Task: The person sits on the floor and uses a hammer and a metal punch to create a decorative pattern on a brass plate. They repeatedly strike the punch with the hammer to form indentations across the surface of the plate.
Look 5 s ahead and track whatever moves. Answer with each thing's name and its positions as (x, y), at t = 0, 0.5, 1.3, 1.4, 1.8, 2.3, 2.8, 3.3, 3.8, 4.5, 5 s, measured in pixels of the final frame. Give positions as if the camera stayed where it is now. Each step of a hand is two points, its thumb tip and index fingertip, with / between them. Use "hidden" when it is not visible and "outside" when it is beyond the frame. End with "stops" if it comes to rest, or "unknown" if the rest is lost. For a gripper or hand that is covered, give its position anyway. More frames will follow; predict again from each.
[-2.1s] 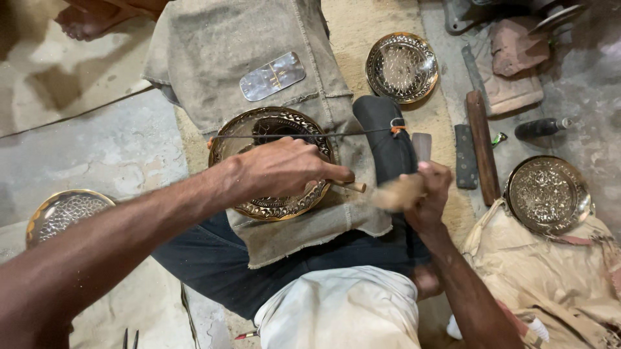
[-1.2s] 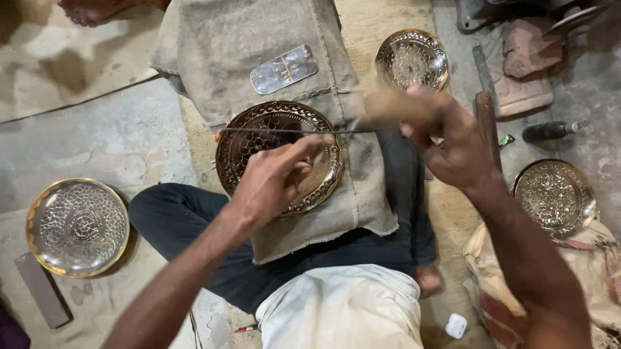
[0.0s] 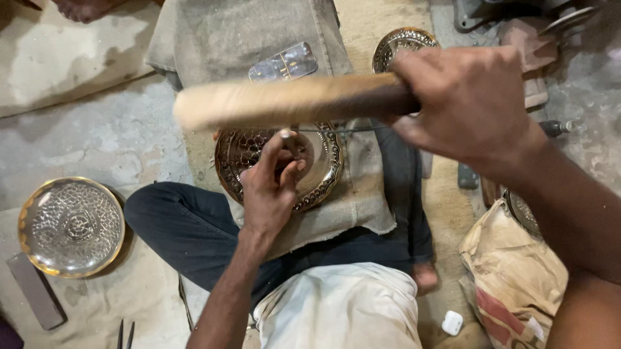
wooden mallet stick: (296, 101) (322, 120) (454, 183) (400, 193) (402, 182) (461, 195) (399, 140) (313, 107) (275, 82) (249, 117) (341, 105)
metal punch: (289, 143) (287, 153) (344, 175) (349, 186) (346, 177) (356, 180) (348, 153) (289, 142) (282, 146) (275, 148) (312, 142)
left hand: (293, 159)/(287, 133) (289, 165)/(294, 129) (317, 173)/(352, 172) (319, 173)/(349, 181) (324, 171)/(353, 178) (321, 157)/(366, 170) (311, 153)/(356, 145) (295, 158)/(292, 130) (293, 164)/(277, 136) (297, 158)/(282, 146) (296, 162)/(313, 127)
right hand: (378, 110)/(406, 80) (405, 125)/(405, 113) (409, 165)/(419, 166) (409, 168)/(420, 171) (411, 168)/(420, 168) (420, 167)/(436, 165) (411, 154)/(419, 144) (403, 108)/(392, 97) (373, 99)/(355, 85) (358, 97)/(337, 74) (414, 118)/(402, 102)

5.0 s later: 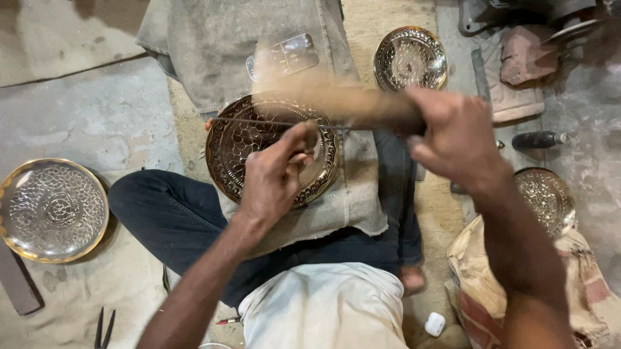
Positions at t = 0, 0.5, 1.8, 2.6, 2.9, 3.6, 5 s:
wooden mallet stick: (340, 102) (404, 182) (284, 85) (247, 136) (225, 137) (367, 59) (409, 111)
metal punch: (308, 138) (351, 171) (280, 143) (268, 165) (269, 160) (294, 147) (311, 131)
left hand: (290, 157)/(310, 123) (314, 161)/(354, 164) (290, 163)/(279, 137) (290, 164)/(262, 157) (291, 164)/(269, 153) (293, 166)/(293, 137) (301, 156)/(316, 120)
right hand: (413, 120)/(402, 103) (402, 172)/(409, 162) (377, 94)/(362, 58) (323, 80)/(319, 70) (338, 97)/(318, 75) (387, 119)/(392, 91) (399, 141)/(421, 115)

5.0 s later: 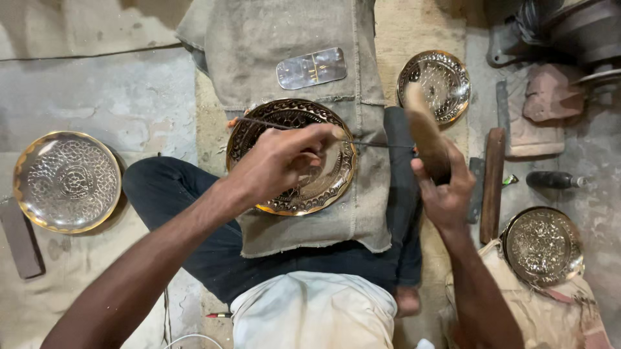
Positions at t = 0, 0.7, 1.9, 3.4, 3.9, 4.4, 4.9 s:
wooden mallet stick: (427, 134) (363, 125) (257, 119) (344, 130) (314, 122) (272, 142) (283, 75)
metal punch: (328, 141) (317, 148) (279, 155) (316, 155) (290, 156) (276, 167) (294, 146)
left hand: (314, 163)/(334, 131) (306, 164)/(330, 136) (298, 167)/(285, 152) (288, 168)/(331, 134) (289, 162)/(294, 147) (292, 171)/(271, 157) (303, 166)/(295, 138)
right hand: (413, 162)/(438, 139) (429, 133)/(423, 115) (360, 118)/(342, 88) (407, 158)/(399, 140) (392, 125)/(398, 109) (348, 116)/(356, 95) (375, 120)/(371, 102)

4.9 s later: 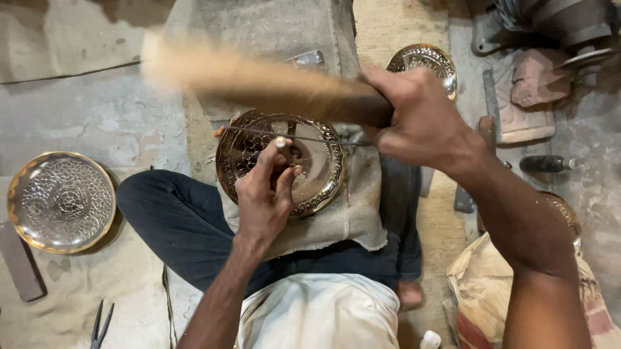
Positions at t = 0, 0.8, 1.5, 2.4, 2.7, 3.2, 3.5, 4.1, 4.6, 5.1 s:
wooden mallet stick: (267, 81) (354, 135) (318, 118) (286, 109) (308, 130) (385, 174) (373, 196) (375, 205) (311, 124) (235, 129)
metal punch: (284, 150) (308, 158) (255, 163) (284, 146) (295, 159) (331, 171) (333, 189) (325, 207) (256, 170) (261, 166)
left hand: (295, 169)/(284, 142) (286, 175)/(317, 144) (277, 173)/(262, 159) (285, 170)/(282, 139) (283, 175)/(304, 136) (306, 184)/(338, 165) (306, 181)/(346, 184) (307, 186)/(332, 193) (281, 177)/(263, 164) (277, 179)/(269, 166)
right hand: (362, 119)/(357, 101) (403, 157)/(403, 136) (366, 149)/(373, 121) (368, 125)/(353, 95) (381, 139)/(367, 108) (380, 158)/(391, 152) (385, 167)/(395, 166) (397, 168)/(404, 165) (380, 148)/(374, 111) (335, 123)/(322, 90)

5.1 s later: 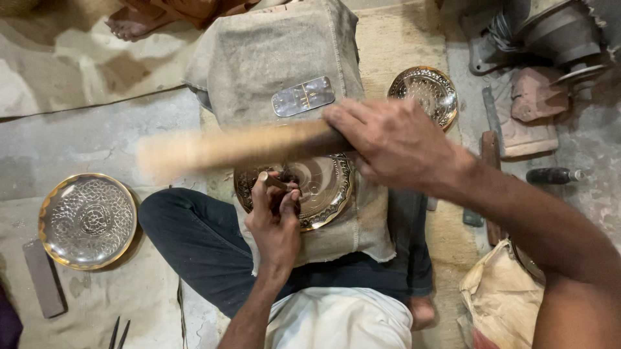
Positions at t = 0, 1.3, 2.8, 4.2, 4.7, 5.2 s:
wooden mallet stick: (250, 147) (390, 229) (306, 159) (402, 204) (374, 165) (287, 144)
metal punch: (274, 182) (347, 202) (287, 192) (351, 202) (299, 174) (281, 187)
left hand: (288, 194)/(280, 183) (321, 203)/(356, 198) (293, 198)/(284, 174) (331, 205)/(362, 194) (302, 198)/(309, 169) (295, 197)/(282, 178)
right hand: (343, 140)/(329, 110) (387, 258)/(407, 235) (378, 138)/(373, 121) (427, 208)/(430, 198) (433, 166)/(425, 143) (369, 135)/(366, 109)

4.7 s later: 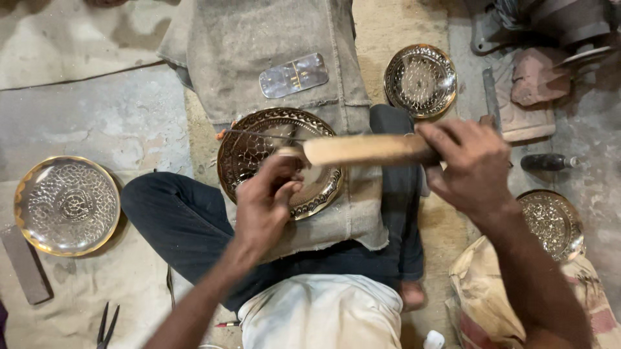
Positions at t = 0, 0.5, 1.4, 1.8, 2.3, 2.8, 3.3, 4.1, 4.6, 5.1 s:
wooden mallet stick: (369, 150) (276, 128) (384, 166) (395, 167) (389, 164) (347, 117) (297, 55) (352, 139) (454, 201) (406, 170)
metal punch: (290, 160) (271, 173) (321, 176) (346, 180) (328, 176) (303, 161) (278, 171) (317, 170) (345, 171) (358, 184)
left hand: (293, 185)/(301, 155) (286, 183)/(272, 164) (313, 191)/(337, 167) (322, 187)/(355, 176) (321, 186)/(344, 168) (298, 181)/(303, 154) (297, 182)/(282, 165) (308, 184)/(327, 154) (324, 181)/(357, 164) (319, 183)/(369, 179)
right hand: (429, 152)/(422, 128) (364, 119)/(361, 91) (426, 171)/(429, 152) (421, 191)/(425, 168) (426, 160)/(423, 141) (419, 128)/(391, 90) (380, 88)/(378, 72) (411, 157)/(395, 135) (392, 194)/(404, 191) (403, 185)/(413, 179)

